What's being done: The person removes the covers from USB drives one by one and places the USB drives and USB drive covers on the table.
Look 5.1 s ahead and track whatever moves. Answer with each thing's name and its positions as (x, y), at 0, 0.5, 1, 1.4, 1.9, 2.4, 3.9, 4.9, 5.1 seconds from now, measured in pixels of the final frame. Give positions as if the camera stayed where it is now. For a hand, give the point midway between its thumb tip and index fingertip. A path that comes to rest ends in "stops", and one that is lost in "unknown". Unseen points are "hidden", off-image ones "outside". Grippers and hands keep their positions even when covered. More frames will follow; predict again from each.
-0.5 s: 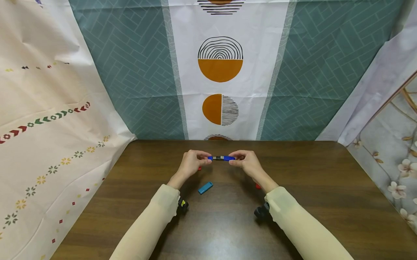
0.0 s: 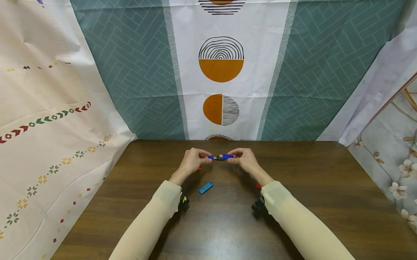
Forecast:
dark blue USB drive: (227, 156) (223, 158) (222, 161) (221, 163) stops
left hand: (209, 159) (208, 160) (208, 162) (208, 164) (208, 164) (208, 164) (207, 163) (203, 176) (202, 179)
right hand: (226, 158) (223, 160) (220, 161) (220, 163) (219, 164) (218, 164) (221, 164) (209, 177) (207, 180)

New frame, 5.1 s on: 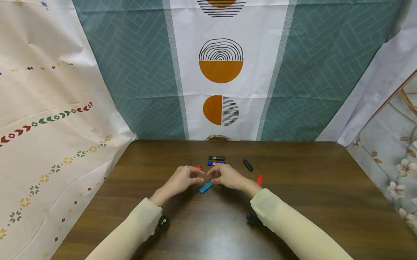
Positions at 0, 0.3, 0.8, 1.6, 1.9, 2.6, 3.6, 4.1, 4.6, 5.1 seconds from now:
light blue USB drive: (208, 186) (208, 186) (207, 187) (207, 187) (209, 185) (223, 177) (238, 178) (241, 179) (242, 177) (242, 175)
light blue USB cap: (201, 191) (201, 191) (202, 190) (201, 188) (203, 186) (216, 177) (231, 178) (234, 179) (235, 176) (234, 174)
left hand: (202, 179) (201, 183) (199, 187) (199, 189) (201, 186) (215, 178) (230, 181) (234, 181) (235, 179) (234, 176)
right hand: (207, 180) (207, 183) (205, 186) (205, 190) (207, 187) (221, 179) (237, 182) (239, 183) (240, 180) (240, 176)

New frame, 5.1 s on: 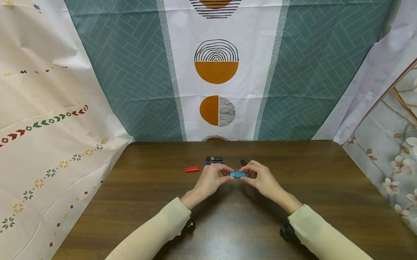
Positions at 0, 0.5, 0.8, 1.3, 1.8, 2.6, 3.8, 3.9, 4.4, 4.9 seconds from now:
light blue USB drive: (240, 175) (240, 174) (240, 173) (241, 173) (241, 174) (248, 170) (248, 162) (246, 163) (236, 163) (226, 166)
light blue USB cap: (232, 174) (232, 174) (233, 173) (233, 173) (233, 173) (227, 169) (220, 157) (218, 158) (210, 160) (205, 167)
left hand: (232, 176) (232, 176) (232, 175) (232, 175) (233, 175) (227, 170) (219, 158) (218, 159) (209, 161) (205, 168)
right hand: (238, 177) (238, 175) (239, 175) (239, 176) (239, 176) (247, 172) (247, 165) (246, 165) (236, 165) (225, 167)

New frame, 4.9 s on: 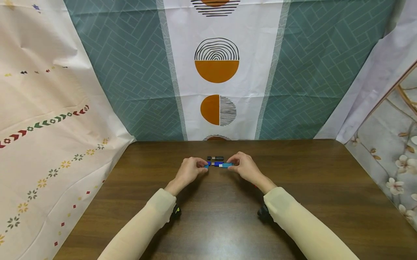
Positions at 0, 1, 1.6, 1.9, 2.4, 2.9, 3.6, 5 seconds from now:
light blue USB drive: (227, 165) (219, 170) stops
left hand: (206, 168) (207, 170) (208, 170) (208, 171) (208, 170) (211, 166) (216, 166) (229, 166)
right hand: (226, 166) (218, 171) (218, 171) (218, 171) (218, 171) (220, 167) (238, 161) (245, 163)

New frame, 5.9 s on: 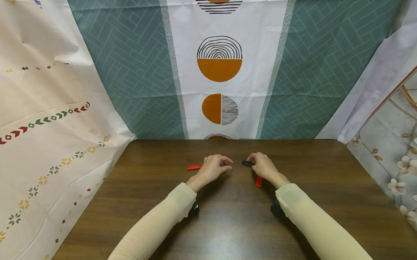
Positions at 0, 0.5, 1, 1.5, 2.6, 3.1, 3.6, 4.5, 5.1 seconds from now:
rounded black USB drive: (250, 164) (250, 164) (247, 165) (244, 167) (241, 169) (240, 167) (240, 166) (241, 165) (244, 162)
rounded black USB cap: (244, 162) (245, 163) (241, 163) (238, 165) (232, 168) (231, 166) (231, 166) (230, 164) (229, 162)
right hand: (249, 165) (249, 166) (245, 166) (242, 168) (237, 171) (237, 169) (237, 168) (239, 166) (242, 165)

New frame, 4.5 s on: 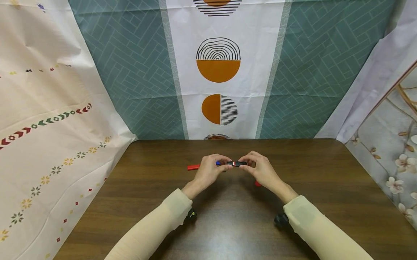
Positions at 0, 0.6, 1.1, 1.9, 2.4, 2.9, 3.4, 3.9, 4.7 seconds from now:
rounded black USB drive: (240, 164) (243, 162) (244, 160) (249, 156) (247, 155) stops
rounded black USB cap: (229, 163) (228, 161) (226, 157) (232, 153) (233, 153) (234, 155) stops
left hand: (229, 165) (229, 163) (227, 157) (232, 155) (233, 155) stops
right hand: (238, 165) (241, 164) (243, 162) (247, 157) (245, 157) (246, 159) (245, 159) (244, 159) (247, 156)

